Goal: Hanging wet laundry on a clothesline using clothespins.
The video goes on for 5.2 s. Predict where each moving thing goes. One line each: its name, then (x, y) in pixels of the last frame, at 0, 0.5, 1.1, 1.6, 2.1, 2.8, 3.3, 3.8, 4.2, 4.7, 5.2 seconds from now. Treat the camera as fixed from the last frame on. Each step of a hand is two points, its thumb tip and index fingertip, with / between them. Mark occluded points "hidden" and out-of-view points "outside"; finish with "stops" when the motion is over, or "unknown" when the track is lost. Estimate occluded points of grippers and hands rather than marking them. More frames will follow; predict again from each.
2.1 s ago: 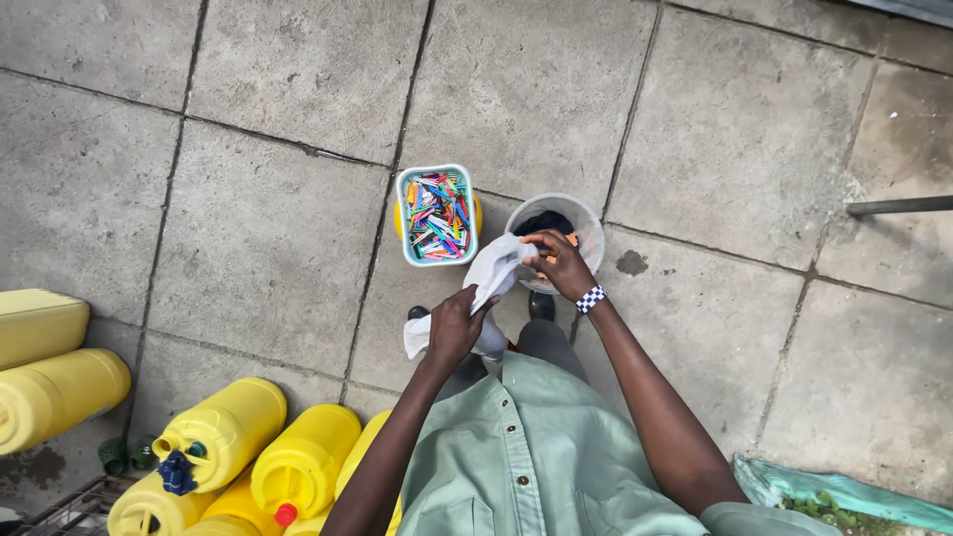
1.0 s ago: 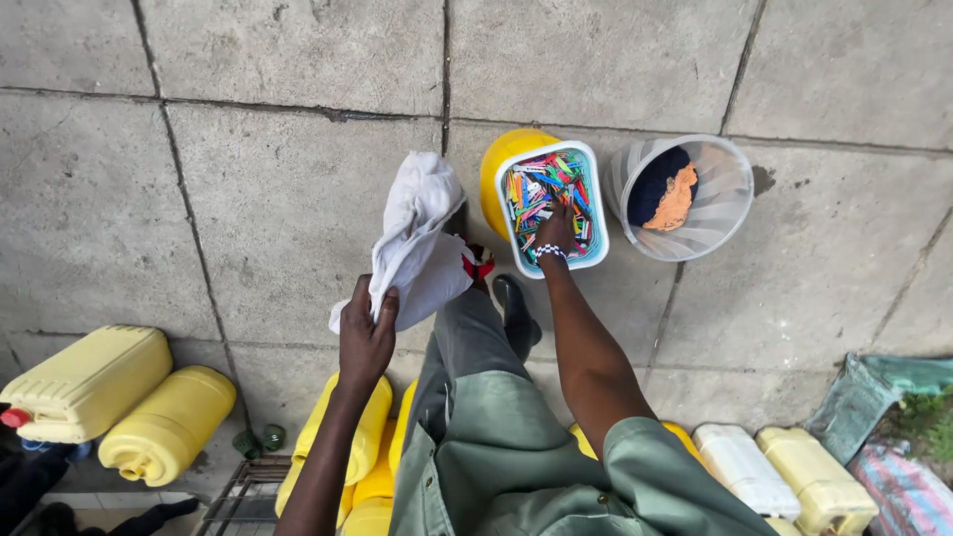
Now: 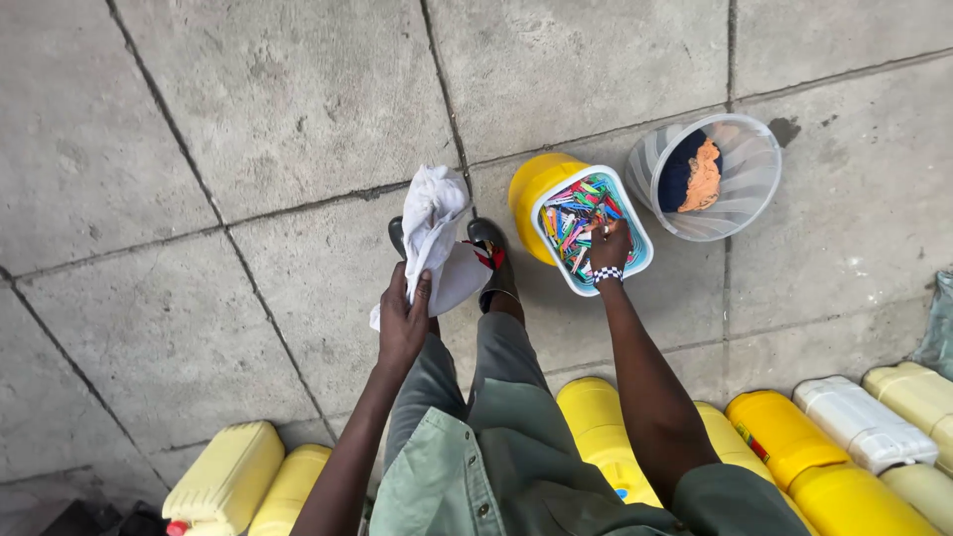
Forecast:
white tote bag with red patterned handles: (435, 243) (416, 213) (308, 265) (339, 178) (248, 144) (219, 116) (193, 102) outside outside outside outside
white clothespin: hidden hidden hidden hidden (747, 58) (756, 6) (782, 5) outside outside outside outside
left hand: (429, 273)/(427, 271) (439, 315)/(434, 275) (194, 55)/(232, 40) (153, 187)/(136, 87) outside outside outside outside outside outside unknown
right hand: (595, 224)/(602, 226) (438, 256)/(443, 230) (448, 306)/(416, 248) (579, 197)/(557, 165) (687, 61)/outside (727, 3)/outside outside outside outside outside outside

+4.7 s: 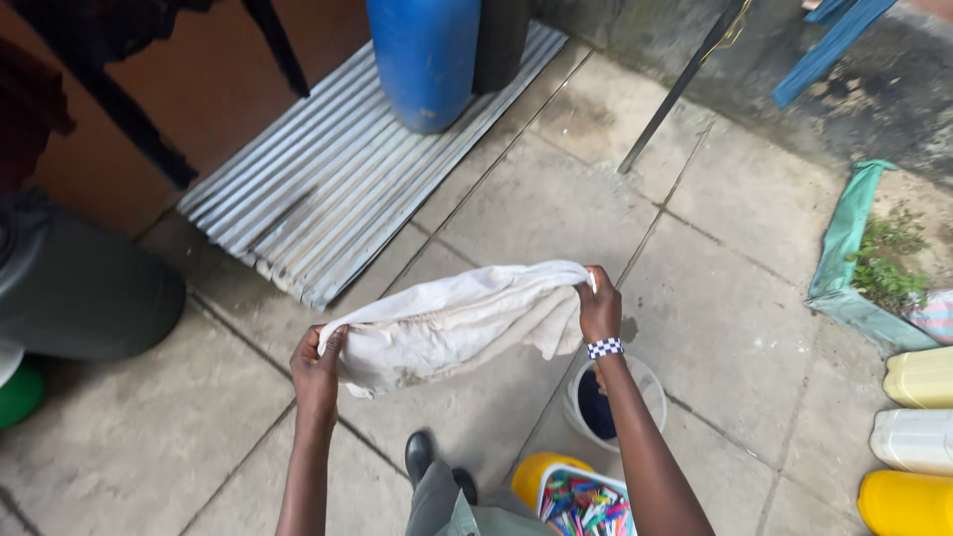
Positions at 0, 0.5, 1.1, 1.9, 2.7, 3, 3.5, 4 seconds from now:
white tote bag with red patterned handles: (462, 323) (492, 210) (505, 101) (531, 14) outside outside outside outside
white clothespin: (593, 281) (625, 197) (633, 83) (634, 6) outside outside outside hidden
left hand: (340, 331)/(344, 329) (387, 186)/(392, 186) (408, 88)/(413, 87) (441, 3)/(445, 9) outside (558, 17)/(559, 34) (596, 72)/(590, 79) outside
right hand: (576, 278)/(582, 271) (608, 187)/(615, 185) (620, 82)/(623, 74) (620, 3)/outside outside outside outside outside

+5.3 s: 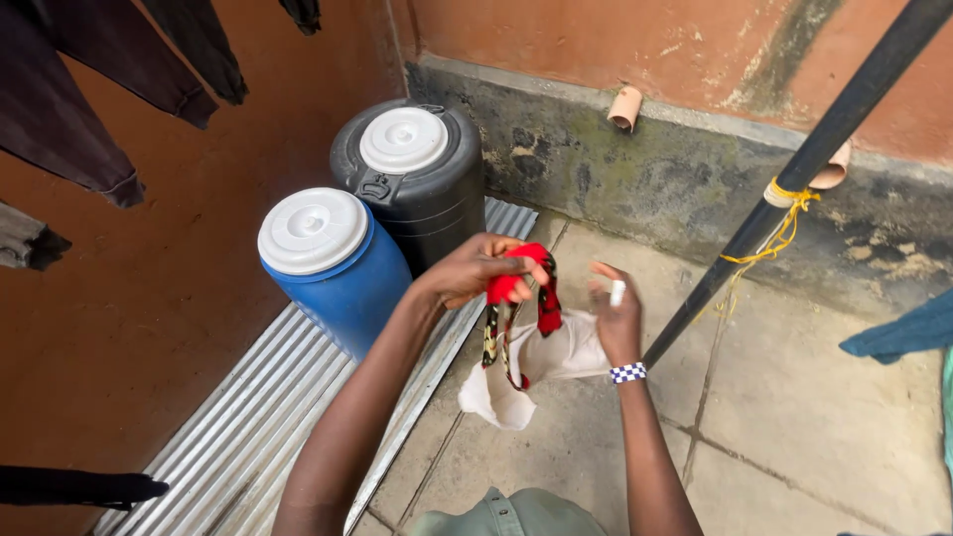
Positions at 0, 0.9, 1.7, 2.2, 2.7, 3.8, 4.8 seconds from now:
white tote bag with red patterned handles: (529, 354) (605, 351) (636, 510) (649, 520) outside outside (648, 130)
white clothespin: (616, 293) (608, 216) (607, 305) (668, 335) (703, 317) (800, 300) hidden
left hand: (530, 262)/(539, 267) (494, 303)/(477, 284) (505, 382)/(518, 387) (547, 417)/(559, 391) (534, 390)/(544, 358) (676, 441)/(656, 400) outside
right hand: (595, 283)/(597, 266) (575, 242)/(577, 222) (581, 323)/(582, 324) (633, 351)/(627, 342) (666, 333)/(658, 319) (780, 311)/(767, 297) outside

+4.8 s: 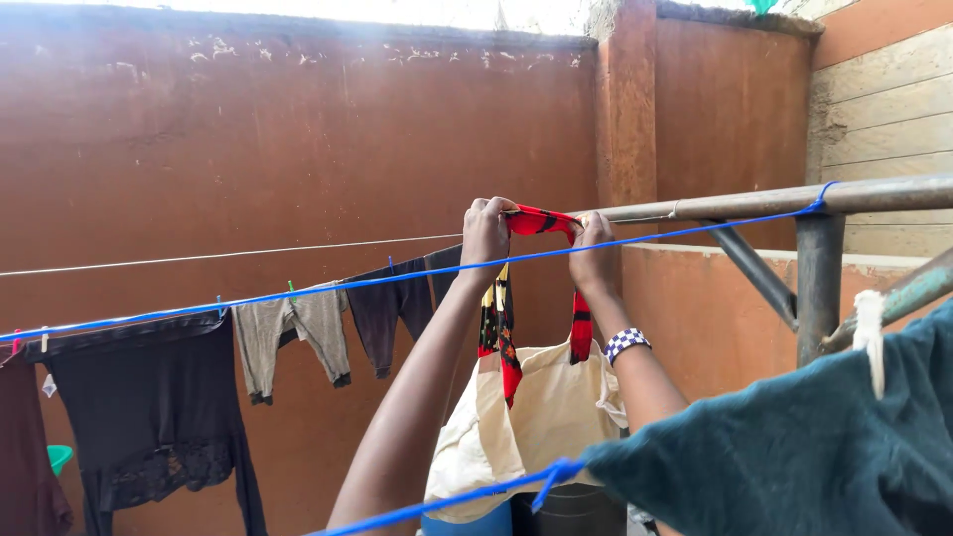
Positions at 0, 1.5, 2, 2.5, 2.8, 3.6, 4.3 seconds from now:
white tote bag with red patterned handles: (529, 417) (553, 414) (566, 419) (559, 413) (505, 440) (474, 475) (513, 479)
white clothespin: hidden (566, 229) (564, 222) (562, 215) (535, 301) hidden hidden
left hand: (503, 217)/(511, 207) (492, 237)/(493, 241) (502, 244)/(505, 246) (492, 237)/(489, 237) (479, 228)/(483, 224) (484, 239)/(481, 228) (448, 480)/(480, 482)
right hand: (575, 219)/(581, 220) (551, 234)/(553, 237) (550, 230)/(554, 230) (546, 216)/(538, 226) (541, 288)/(531, 274) (462, 400)/(467, 400) (533, 365)/(515, 380)

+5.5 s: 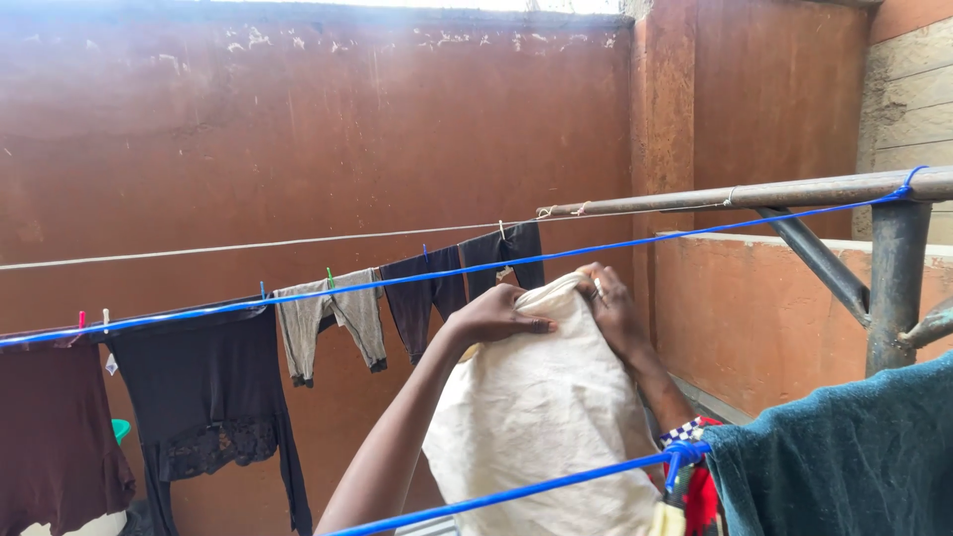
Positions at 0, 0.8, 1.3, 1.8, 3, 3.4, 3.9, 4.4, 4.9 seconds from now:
white tote bag with red patterned handles: (539, 409) (606, 369) (597, 259) (570, 281) (578, 290) (607, 269) (615, 271) (565, 280) (584, 280)
white clothespin: hidden hidden hidden hidden (662, 249) (672, 248) (684, 247) (697, 246) (715, 214)
left hand: (552, 331)/(540, 318) (593, 469)/(596, 465) (496, 189)/(488, 168) (486, 222)/(482, 211) (512, 245)/(510, 236) (500, 245)/(493, 228) (515, 220)/(521, 203) (472, 228)/(485, 220) (479, 227)/(482, 209)
right hand: (578, 280)/(577, 278) (680, 221)/(677, 220) (748, 216)/(742, 222) (636, 248)/(665, 231) (653, 235)/(660, 251) (734, 180)/(710, 174) (738, 186)/(721, 181) (680, 227)/(670, 255) (672, 220)/(669, 230)

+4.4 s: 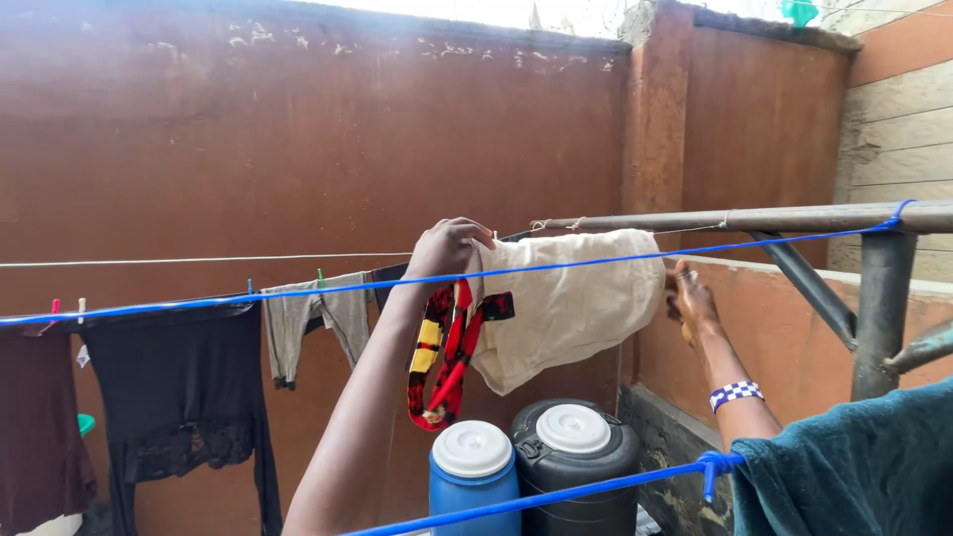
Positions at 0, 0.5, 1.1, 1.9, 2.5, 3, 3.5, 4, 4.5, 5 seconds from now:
white tote bag with red patterned handles: (563, 305) (580, 306) (587, 308) (605, 304) (610, 304) (614, 303) (611, 307) (612, 312) (590, 296) (590, 296)
white clothespin: (692, 278) (711, 248) (684, 233) hidden hidden (545, 248) (539, 243) (533, 238) (527, 233) hidden
orange clothespin: hidden hidden hidden (536, 221) (554, 211) (552, 222) (544, 234) (493, 394) outside outside
left hand: (472, 246)/(486, 238) (479, 246)/(483, 228) (520, 245)/(512, 237) (524, 257)/(524, 251) (535, 268)/(526, 257) (529, 268)/(524, 259) (522, 271)/(526, 265) (522, 277)/(523, 274) (504, 373)/(486, 326) outside
right hand: (677, 258)/(665, 285) (668, 250)/(665, 260) (650, 234)/(664, 241) (532, 216)/(542, 234) (554, 205)/(553, 225) (551, 216)/(549, 228) (541, 230)/(547, 241) (530, 253)/(540, 261) (504, 288)/(521, 267) outside

